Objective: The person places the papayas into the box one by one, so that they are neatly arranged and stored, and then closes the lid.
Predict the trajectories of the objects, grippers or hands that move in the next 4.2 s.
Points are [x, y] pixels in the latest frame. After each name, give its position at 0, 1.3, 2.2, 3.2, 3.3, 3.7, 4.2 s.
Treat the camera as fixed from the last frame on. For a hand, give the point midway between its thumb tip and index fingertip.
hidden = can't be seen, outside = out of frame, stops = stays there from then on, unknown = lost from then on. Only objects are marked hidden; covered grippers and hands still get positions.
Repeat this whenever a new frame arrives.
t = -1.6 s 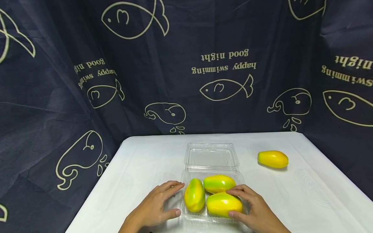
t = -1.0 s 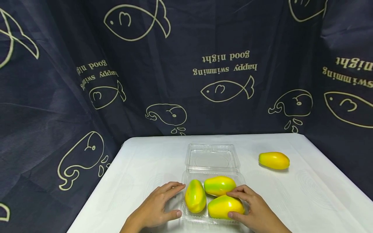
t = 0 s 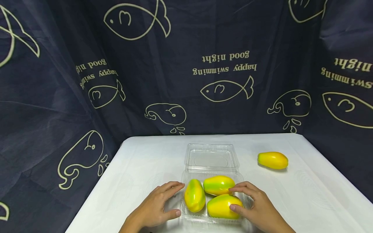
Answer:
right hand: [230, 200] [275, 156] [280, 148] [275, 153] stops

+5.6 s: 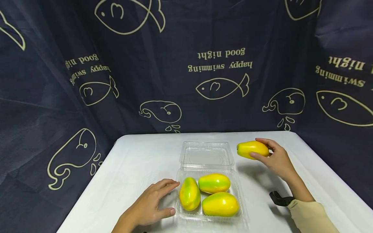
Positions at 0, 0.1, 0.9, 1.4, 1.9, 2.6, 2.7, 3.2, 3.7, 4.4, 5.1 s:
yellow papaya: [253, 150] [251, 149] [224, 160] [210, 169] [201, 171] [199, 173] [199, 172] [196, 174] stops
right hand: [255, 146] [253, 146] [227, 158] [211, 167] [201, 171] [197, 172] [197, 171] [197, 175] [196, 173] [201, 172] [218, 159]

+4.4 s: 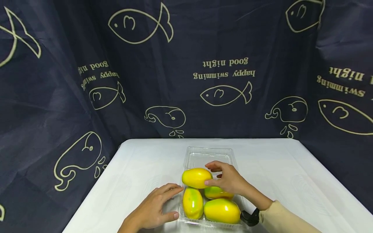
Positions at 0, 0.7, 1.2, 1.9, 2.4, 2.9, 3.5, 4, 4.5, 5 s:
clear plastic box with hinged lid: [211, 185] [211, 185] [211, 185] [211, 185] [211, 185] [211, 184] [211, 183] [212, 180] stops
left hand: [181, 201] [177, 195] [179, 176] [186, 155] [186, 157] [188, 159] [188, 157] [188, 155] [188, 155] [187, 152]
right hand: [204, 176] [222, 163] [234, 157] [236, 155] [234, 160] [233, 162] [234, 161] [234, 158] [235, 155] [236, 152]

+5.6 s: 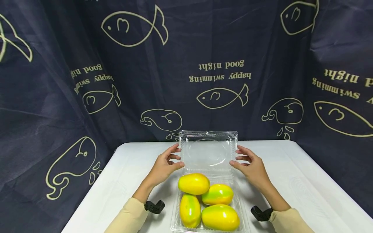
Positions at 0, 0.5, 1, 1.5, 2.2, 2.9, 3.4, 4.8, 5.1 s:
clear plastic box with hinged lid: [209, 181] [209, 184] [209, 187] [210, 193] [210, 200] stops
left hand: [181, 154] [178, 156] [177, 163] [176, 172] [172, 182] [174, 196] [175, 204] [176, 208] [177, 209]
right hand: [235, 154] [238, 157] [242, 163] [243, 172] [251, 184] [248, 199] [246, 204] [244, 212] [246, 211]

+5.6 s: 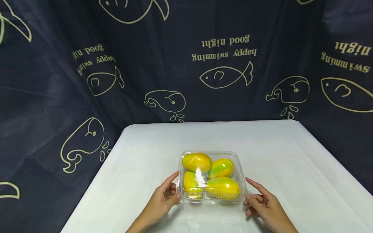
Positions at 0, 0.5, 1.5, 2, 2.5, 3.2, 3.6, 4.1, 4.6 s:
left hand: [181, 184] [181, 185] [180, 183] [181, 188] [181, 187] [180, 193] [180, 194] [182, 198] [184, 198]

